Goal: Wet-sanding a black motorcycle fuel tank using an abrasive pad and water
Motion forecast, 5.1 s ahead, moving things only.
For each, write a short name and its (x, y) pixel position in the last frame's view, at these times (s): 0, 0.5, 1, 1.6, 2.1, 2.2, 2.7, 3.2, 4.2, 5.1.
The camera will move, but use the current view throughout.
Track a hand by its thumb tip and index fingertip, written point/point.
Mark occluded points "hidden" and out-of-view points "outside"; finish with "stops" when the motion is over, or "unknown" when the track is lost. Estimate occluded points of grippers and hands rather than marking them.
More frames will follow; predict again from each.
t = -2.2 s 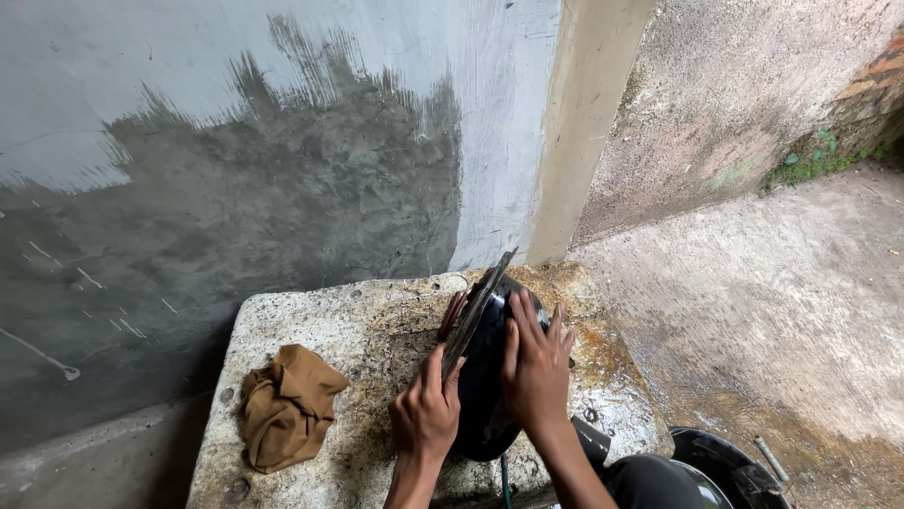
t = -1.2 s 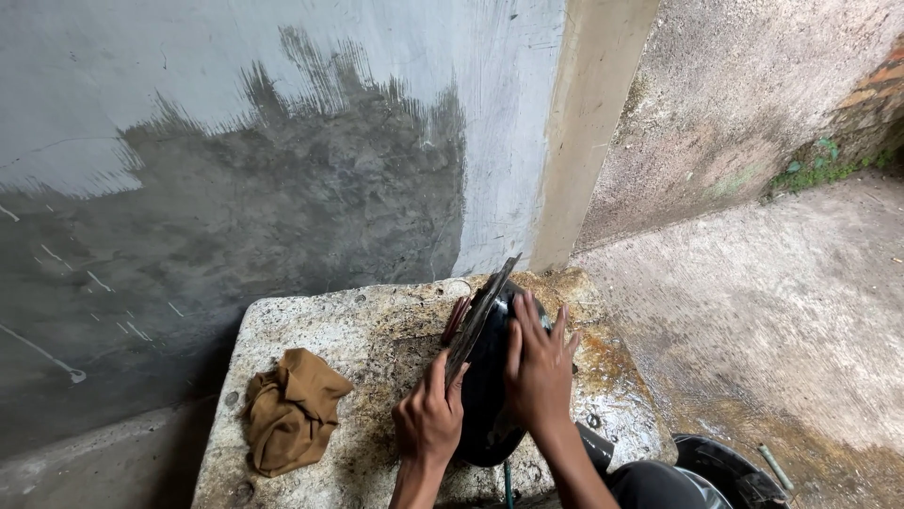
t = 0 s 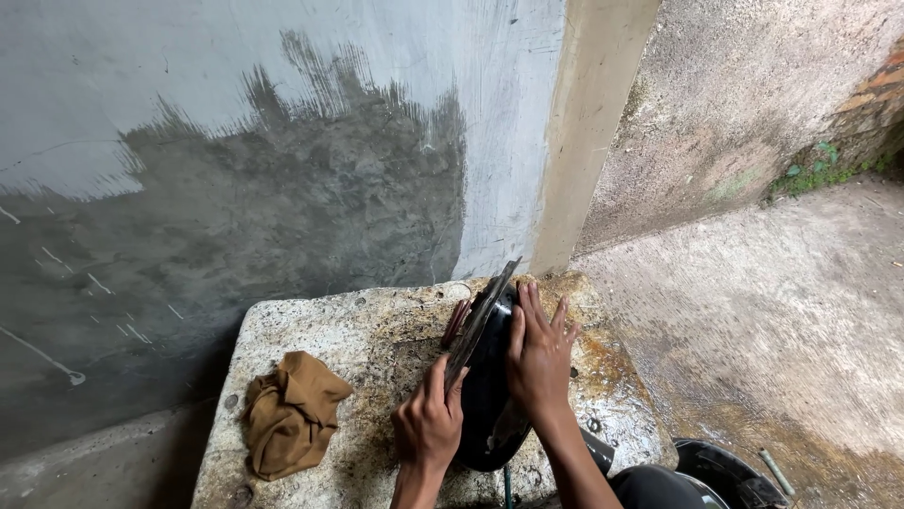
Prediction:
small dark abrasive pad: (531, 298) (529, 297) (534, 297) (532, 300) (529, 300) (530, 314) (529, 306) (531, 303) (558, 374) (530, 313)
right hand: (513, 316)/(521, 288) (510, 312)/(519, 285) (518, 309)/(524, 284) (518, 318)/(526, 290) (512, 317)/(519, 290) (512, 334)/(521, 301) (513, 328)/(520, 295) (515, 322)/(521, 293) (546, 404)/(553, 361) (512, 334)/(522, 301)

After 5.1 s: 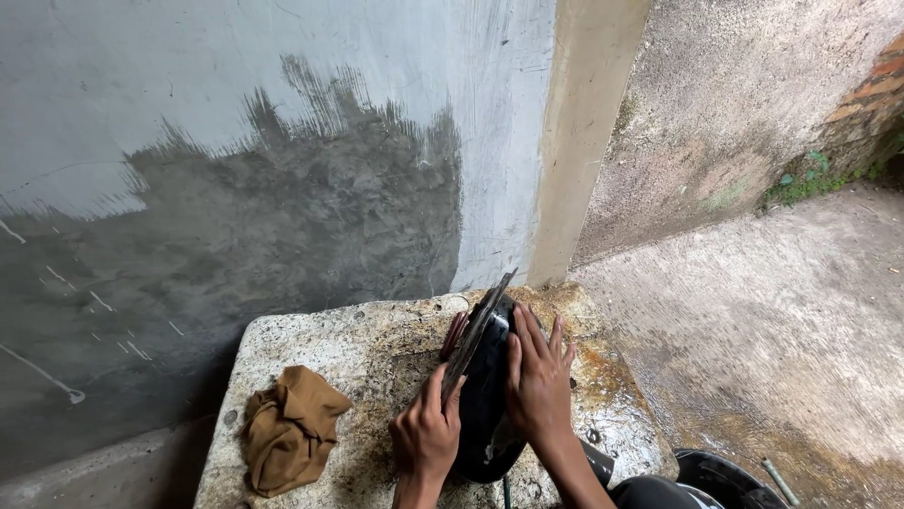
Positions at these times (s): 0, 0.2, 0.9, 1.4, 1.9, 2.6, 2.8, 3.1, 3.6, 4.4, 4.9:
small dark abrasive pad: (525, 321) (529, 351) (527, 317) (527, 317) (527, 319) (523, 347) (521, 332) (518, 355) (518, 355) (523, 319) (520, 321)
right hand: (508, 342)/(518, 310) (511, 378)/(520, 341) (512, 338)/(519, 307) (513, 337)/(519, 307) (512, 337)/(518, 306) (507, 369)/(513, 334) (507, 357)/(510, 327) (505, 380)/(508, 344) (506, 382)/(508, 345) (510, 344)/(515, 313) (509, 351)/(514, 319)

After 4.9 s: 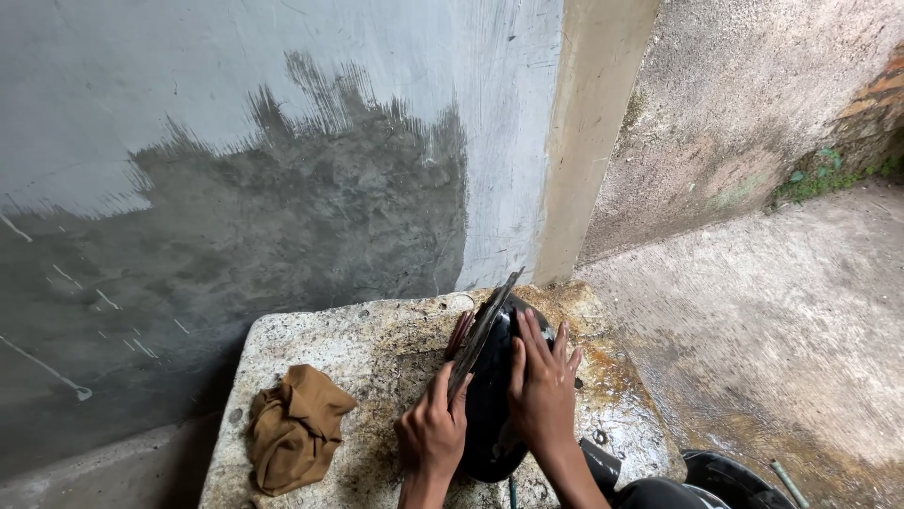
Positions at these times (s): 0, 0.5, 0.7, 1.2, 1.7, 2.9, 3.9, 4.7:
small dark abrasive pad: (527, 318) (526, 320) (532, 357) (531, 363) (535, 358) (534, 318) (530, 355) (524, 373)
right hand: (515, 348)/(520, 316) (515, 353)/(520, 319) (518, 384)/(521, 349) (517, 393)/(522, 357) (521, 386)/(527, 351) (520, 348)/(528, 313) (512, 381)/(520, 345) (511, 403)/(518, 362)

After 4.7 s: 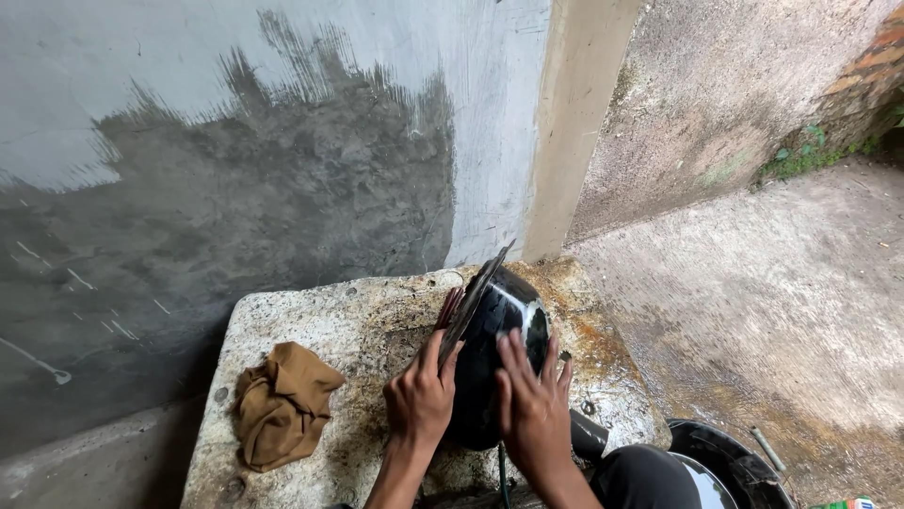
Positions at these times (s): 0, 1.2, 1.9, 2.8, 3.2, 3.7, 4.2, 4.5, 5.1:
small dark abrasive pad: (511, 345) (528, 304) (512, 353) (518, 333) (524, 310) (529, 302) (530, 306) (516, 346) (526, 326)
right hand: (499, 374)/(505, 334) (515, 333)/(521, 297) (504, 379)/(509, 339) (504, 364)/(509, 325) (510, 338)/(517, 304) (515, 331)/(523, 297) (516, 334)/(522, 299) (508, 373)/(510, 337) (510, 359)/(517, 321)

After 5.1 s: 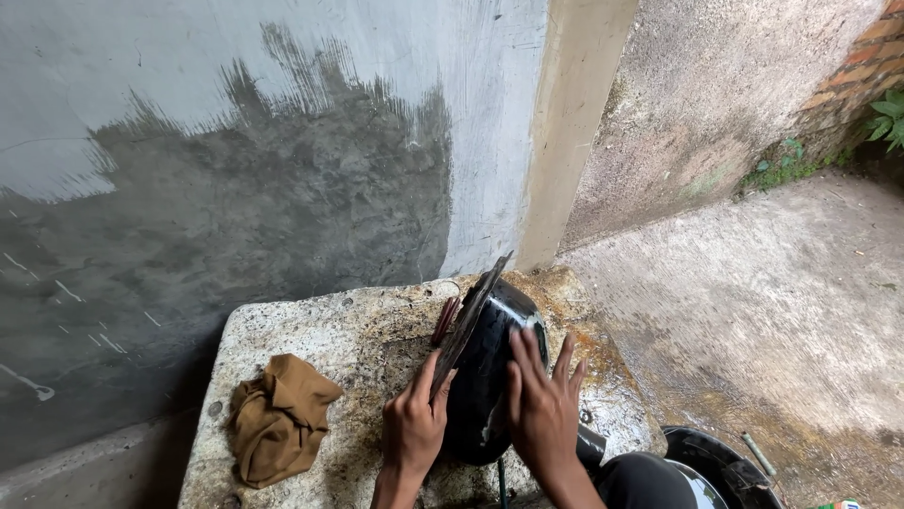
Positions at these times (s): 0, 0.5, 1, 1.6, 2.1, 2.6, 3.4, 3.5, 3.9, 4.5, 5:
small dark abrasive pad: (524, 342) (518, 350) (514, 358) (533, 327) (526, 337) (522, 344) (505, 357) (507, 347) (513, 342) (492, 385) (486, 404)
right hand: (508, 376)/(515, 337) (507, 382)/(512, 343) (506, 391)/(506, 351) (526, 354)/(520, 322) (522, 358)/(513, 336) (519, 368)/(510, 347) (503, 381)/(491, 363) (507, 370)/(496, 350) (512, 361)/(500, 342) (498, 398)/(483, 381) (492, 416)/(478, 400)

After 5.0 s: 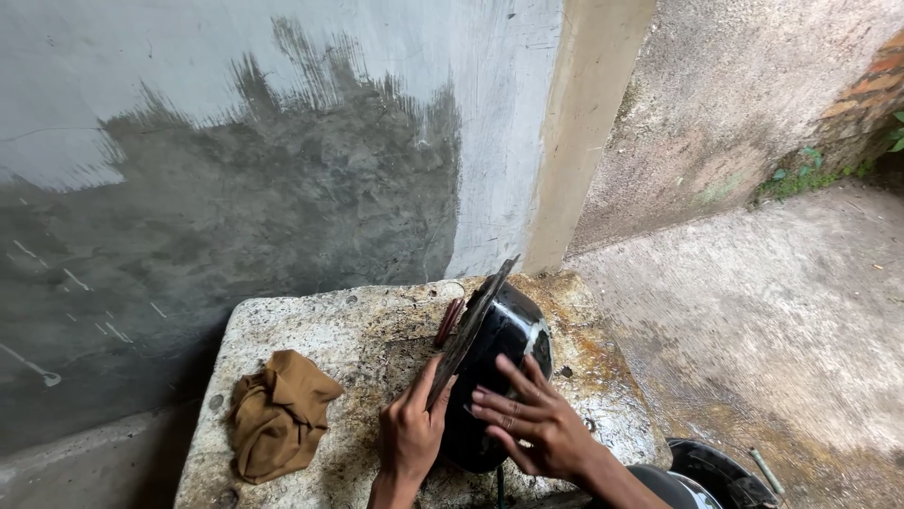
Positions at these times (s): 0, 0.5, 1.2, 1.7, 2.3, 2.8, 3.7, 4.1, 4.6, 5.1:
small dark abrasive pad: (486, 404) (486, 404) (513, 341) (503, 356) (485, 405) (491, 401) (496, 404) (493, 411) (500, 400) (511, 370)
right hand: (492, 417)/(478, 400) (493, 419)/(480, 405) (511, 364)/(501, 344) (503, 377)/(491, 357) (490, 422)/(477, 408) (499, 416)/(485, 401) (503, 422)/(489, 407) (500, 429)/(485, 413) (511, 414)/(495, 400) (513, 392)/(499, 375)

